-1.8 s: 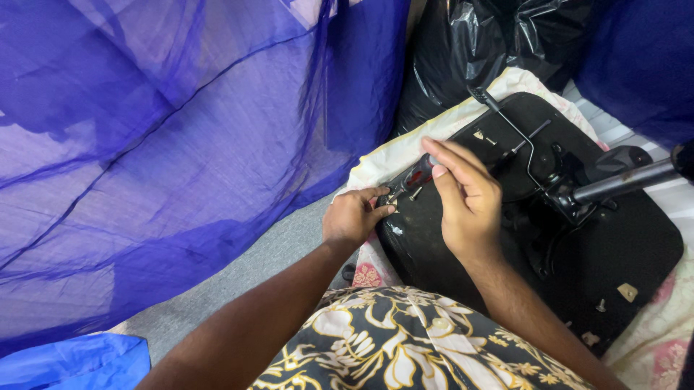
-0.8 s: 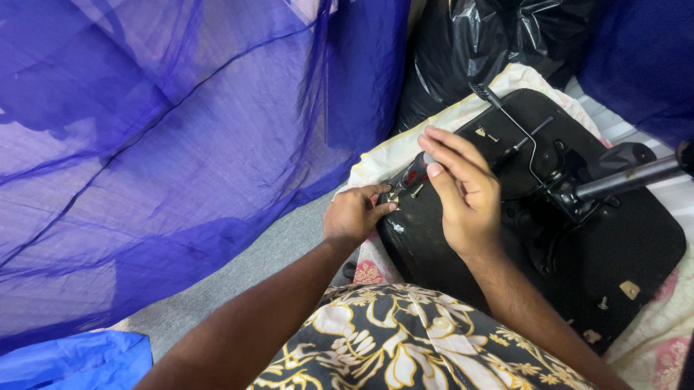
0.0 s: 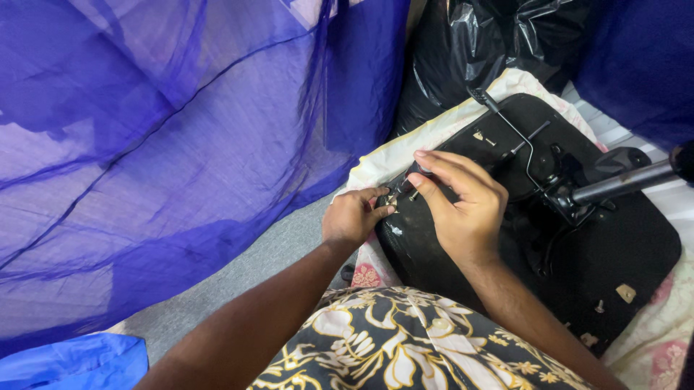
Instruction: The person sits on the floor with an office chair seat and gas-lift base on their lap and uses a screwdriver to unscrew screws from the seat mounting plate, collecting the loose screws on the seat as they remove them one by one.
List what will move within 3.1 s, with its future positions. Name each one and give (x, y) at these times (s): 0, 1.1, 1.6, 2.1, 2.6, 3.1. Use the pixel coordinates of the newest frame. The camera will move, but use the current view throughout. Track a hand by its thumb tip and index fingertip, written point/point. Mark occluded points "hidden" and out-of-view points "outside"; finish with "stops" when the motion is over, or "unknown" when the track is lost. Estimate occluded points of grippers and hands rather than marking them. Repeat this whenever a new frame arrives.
red and black screwdriver: (411, 178) (432, 183) (431, 182) (434, 181) (427, 187) (425, 209)
left hand: (393, 212)/(387, 192) (394, 213)/(387, 191) (394, 212)/(387, 190) (392, 212)/(389, 195) (388, 205)/(387, 202) (396, 214)/(389, 207)
right hand: (416, 176)/(421, 155) (413, 178)/(428, 151) (412, 154)/(424, 170) (446, 135)/(454, 147) (410, 193)/(419, 181) (412, 212)/(418, 205)

